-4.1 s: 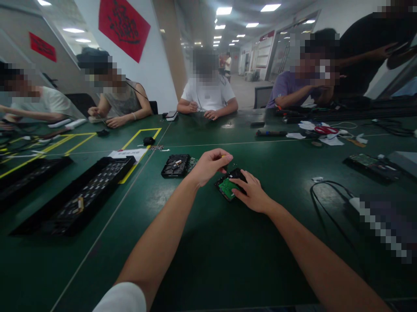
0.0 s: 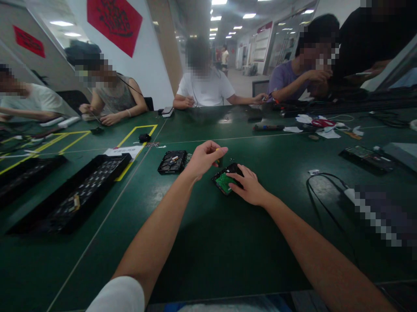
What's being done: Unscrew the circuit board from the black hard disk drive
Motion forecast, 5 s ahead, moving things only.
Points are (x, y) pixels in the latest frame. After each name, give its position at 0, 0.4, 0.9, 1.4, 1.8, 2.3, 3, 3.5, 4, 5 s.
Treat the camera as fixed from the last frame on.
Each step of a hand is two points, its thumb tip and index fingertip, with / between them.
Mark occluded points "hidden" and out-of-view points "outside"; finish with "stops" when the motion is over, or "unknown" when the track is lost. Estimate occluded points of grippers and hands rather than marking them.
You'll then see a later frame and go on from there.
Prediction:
left hand: (228, 148)/(221, 152) (227, 149)/(229, 153) (229, 148)/(223, 151) (227, 148)/(222, 152) (225, 146)/(228, 152) (232, 152)/(222, 154) (227, 149)/(227, 155) (230, 150)/(231, 154) (229, 149)/(223, 152) (223, 145)/(225, 152)

